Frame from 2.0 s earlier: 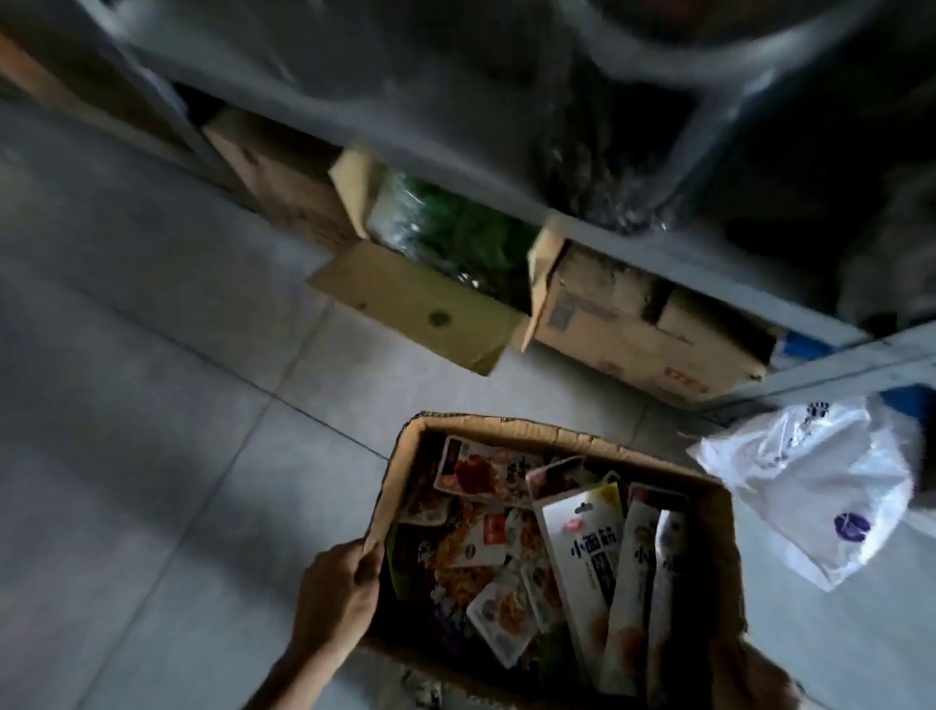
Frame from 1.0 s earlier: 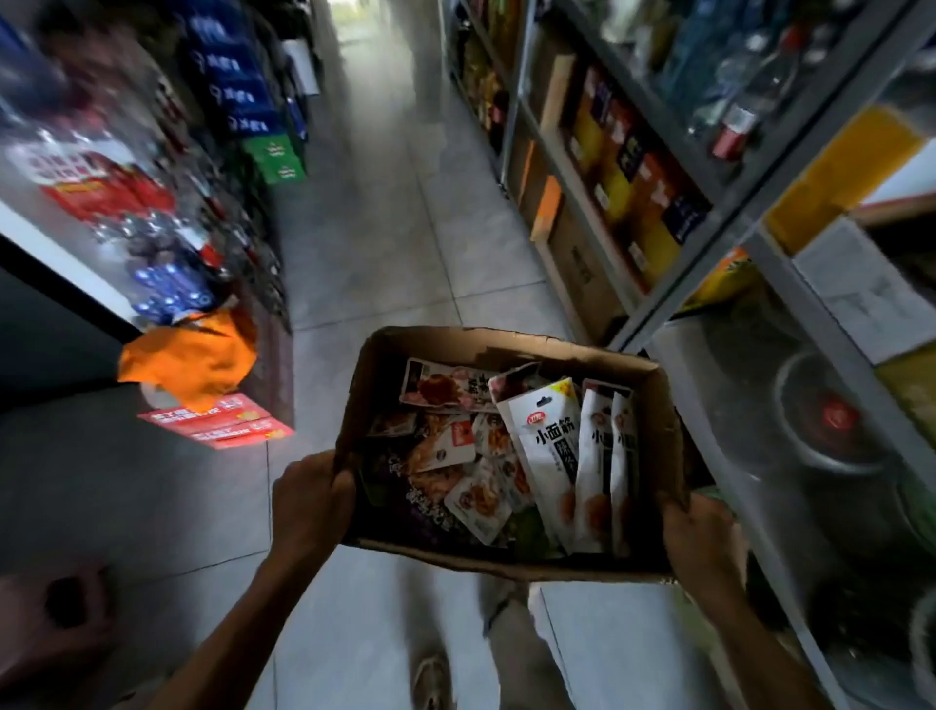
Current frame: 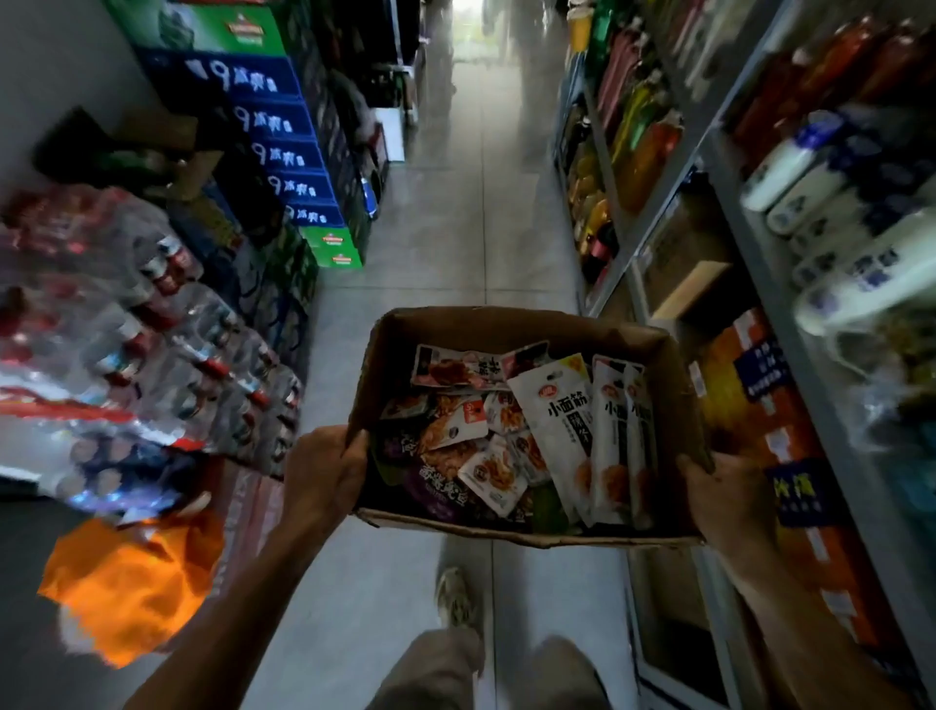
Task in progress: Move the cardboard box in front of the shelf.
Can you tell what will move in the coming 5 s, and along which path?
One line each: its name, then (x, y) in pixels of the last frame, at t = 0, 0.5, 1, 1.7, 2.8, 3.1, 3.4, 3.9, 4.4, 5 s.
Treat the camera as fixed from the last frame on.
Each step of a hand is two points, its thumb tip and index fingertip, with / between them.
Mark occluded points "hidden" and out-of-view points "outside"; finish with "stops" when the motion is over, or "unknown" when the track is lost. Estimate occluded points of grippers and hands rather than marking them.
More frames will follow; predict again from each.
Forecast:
open cardboard box: (524, 429) (529, 149) (492, 19) outside outside outside outside outside outside outside
left hand: (364, 412)/(358, 449) (420, 141)/(419, 154) (407, 16)/(404, 33) outside outside outside outside outside outside outside
right hand: (679, 447)/(674, 469) (629, 172)/(627, 188) (567, 31)/(564, 32) outside outside outside outside outside outside outside

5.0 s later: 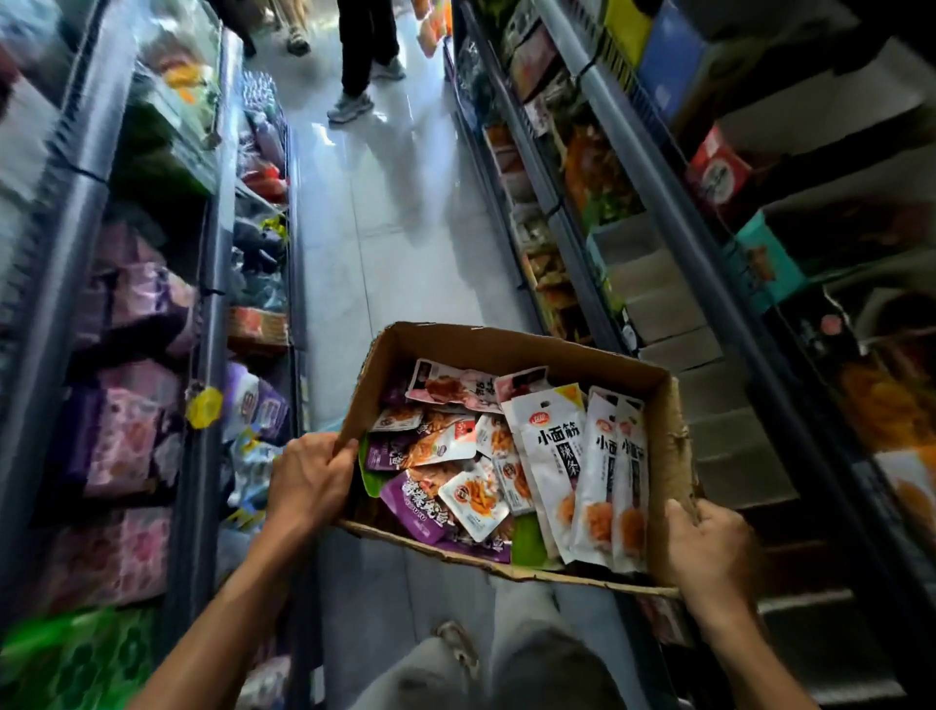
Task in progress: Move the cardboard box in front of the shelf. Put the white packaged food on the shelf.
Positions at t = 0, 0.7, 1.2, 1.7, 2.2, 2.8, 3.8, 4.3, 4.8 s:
open cardboard box: (512, 461) (527, 260) (496, 242) (483, 359) (499, 409) (516, 414) stops
white snack packets: (582, 476) (582, 476) (582, 476) (582, 476) (582, 476) (582, 476) (521, 430) (525, 432) (522, 421)
left hand: (359, 421)/(346, 454) (441, 184)/(431, 195) (448, 171)/(438, 169) (451, 284)/(446, 292) (479, 353)/(474, 357) (491, 377)/(494, 373) (500, 425)/(510, 421) (523, 435)/(523, 424) (521, 421)/(526, 413)
right hand: (670, 491)/(660, 520) (620, 315)/(606, 335) (527, 316)/(503, 320) (498, 433)/(483, 436) (505, 466)/(503, 471) (522, 459)/(523, 466) (511, 443)/(520, 455) (513, 448)/(518, 445) (529, 436)/(535, 438)

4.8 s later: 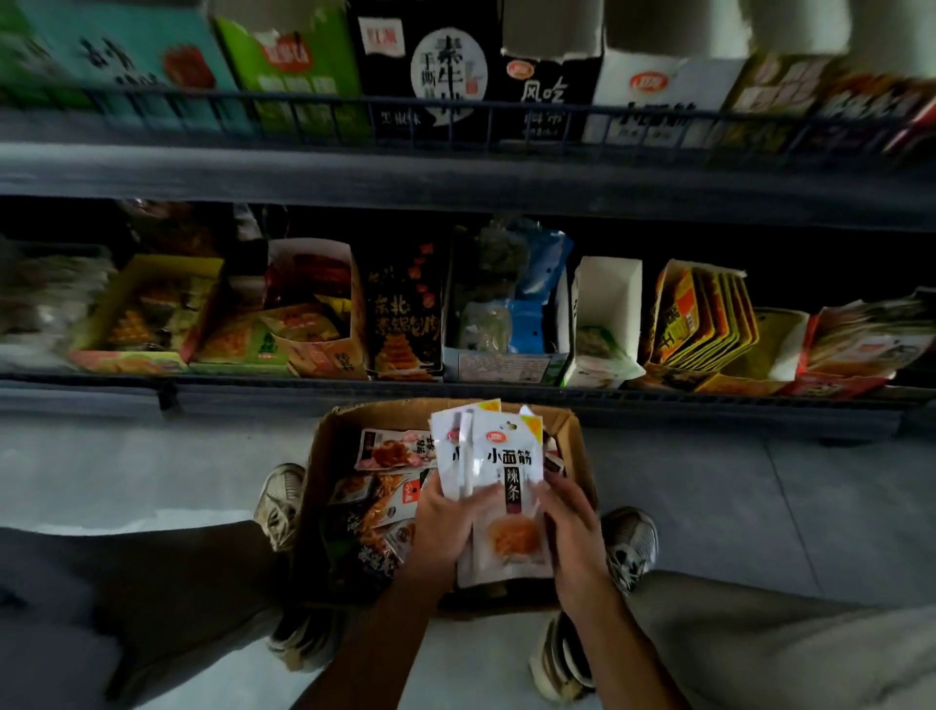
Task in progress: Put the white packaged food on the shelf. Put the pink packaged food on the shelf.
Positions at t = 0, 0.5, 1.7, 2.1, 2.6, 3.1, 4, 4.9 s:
white snack packets: (494, 490) (469, 457) outside outside outside outside outside outside
pink snack packets: (395, 449) (395, 449) (395, 449) (395, 449) (395, 449) (395, 449) (395, 449) (511, 459)
left hand: (499, 493)/(481, 474) (482, 439)/(465, 412) outside (660, 33)/outside (654, 72)/(644, 90) (661, 61)/(641, 87) (547, 189)/(564, 62) (405, 497)/(395, 483)
right hand: (533, 485)/(535, 474) (523, 436)/(503, 429) (691, 89)/(647, 4) outside outside outside (629, 146)/(684, 41) (497, 490)/(529, 447)

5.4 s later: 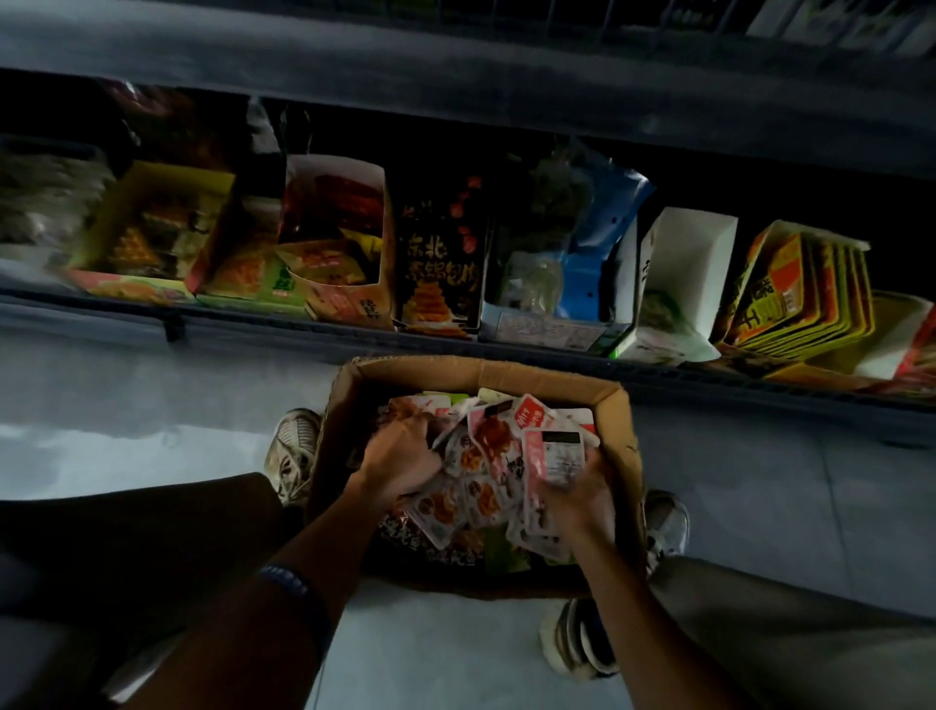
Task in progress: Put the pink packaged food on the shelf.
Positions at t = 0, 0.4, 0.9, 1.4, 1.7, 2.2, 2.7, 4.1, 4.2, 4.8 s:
pink snack packets: (553, 471) (551, 485) (553, 517) (575, 398) (498, 432) (570, 413) (538, 426) (482, 415) (460, 381) (415, 368)
left hand: (440, 450)/(430, 421) (454, 442)/(459, 443) (459, 439)/(468, 449) (458, 319)/(515, 351) (500, 419)/(498, 388) (535, 429)/(548, 366) (483, 355)/(456, 314) (514, 379)/(497, 337) (516, 369)/(479, 317) (464, 377)/(435, 341)
right hand: (524, 475)/(578, 448) (540, 466)/(549, 450) (551, 474)/(545, 453) (604, 322)/(621, 272) (709, 277)/(717, 234) (612, 370)/(564, 364) (574, 405)/(583, 347) (558, 372)/(509, 348) (608, 363)/(529, 360) (549, 461)/(558, 463)

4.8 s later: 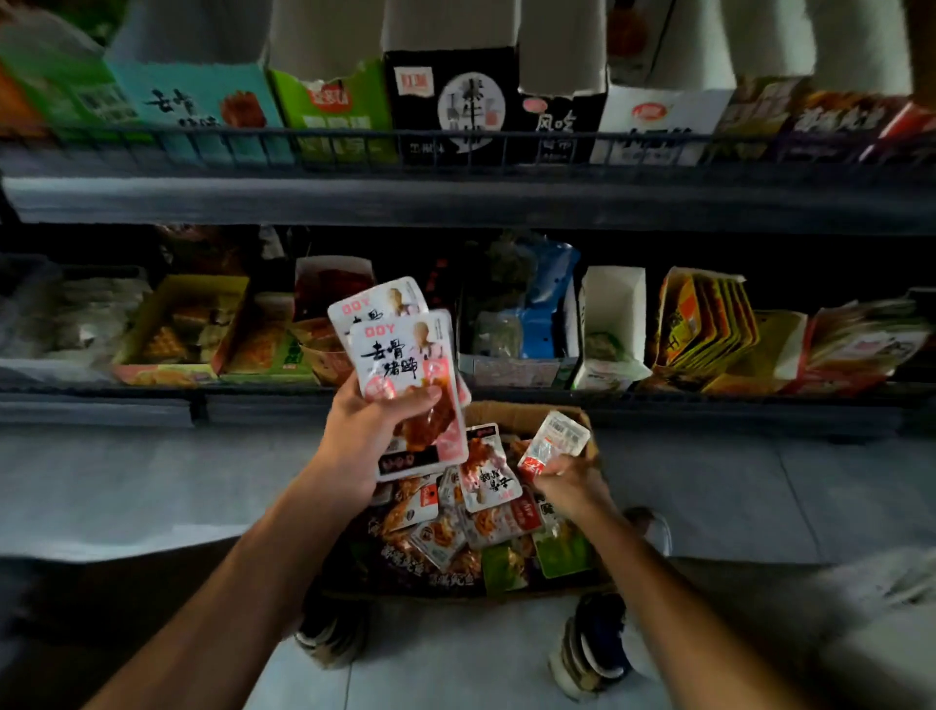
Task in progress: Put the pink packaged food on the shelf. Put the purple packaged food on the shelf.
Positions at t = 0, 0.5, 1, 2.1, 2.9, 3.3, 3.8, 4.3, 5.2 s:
pink snack packets: (405, 381) (408, 374) (521, 378) (586, 224) outside outside outside outside outside
left hand: (441, 392)/(419, 372) (432, 377)/(402, 366) (531, 360)/(528, 358) (606, 156)/(579, 143) outside outside outside outside (745, 262)/(734, 157)
right hand: (526, 476)/(536, 480) (524, 421)/(525, 416) (537, 307)/(550, 267) (566, 252)/(576, 166) outside outside outside outside (742, 269)/(796, 180)

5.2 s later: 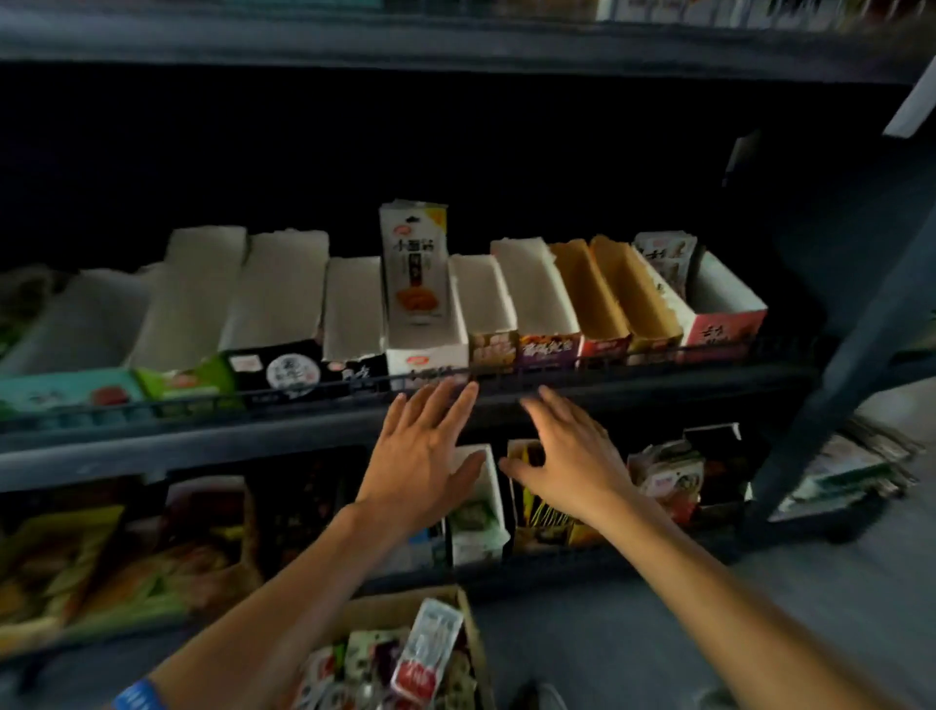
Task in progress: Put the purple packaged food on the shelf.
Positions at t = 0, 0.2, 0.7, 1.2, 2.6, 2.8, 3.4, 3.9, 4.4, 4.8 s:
purple snack packets: (314, 676) (314, 676) (314, 676) (229, 642) (226, 666) (206, 660) (293, 676) (278, 622) (246, 639) (221, 661)
left hand: (480, 460)/(463, 391) (373, 618)/(368, 567) outside outside/(284, 677) (297, 704)/(277, 685) (290, 675)/(277, 681) outside/(370, 693) (330, 691)/(327, 684) (313, 703)/(310, 696) (309, 695)/(301, 689)
right hand: (492, 460)/(517, 394) (426, 604)/(443, 552) outside/(381, 680) outside/(373, 688) outside outside/(351, 702) (378, 664)/(376, 665) (416, 676)/(428, 659) (414, 678)/(420, 613) (415, 666)/(412, 673)

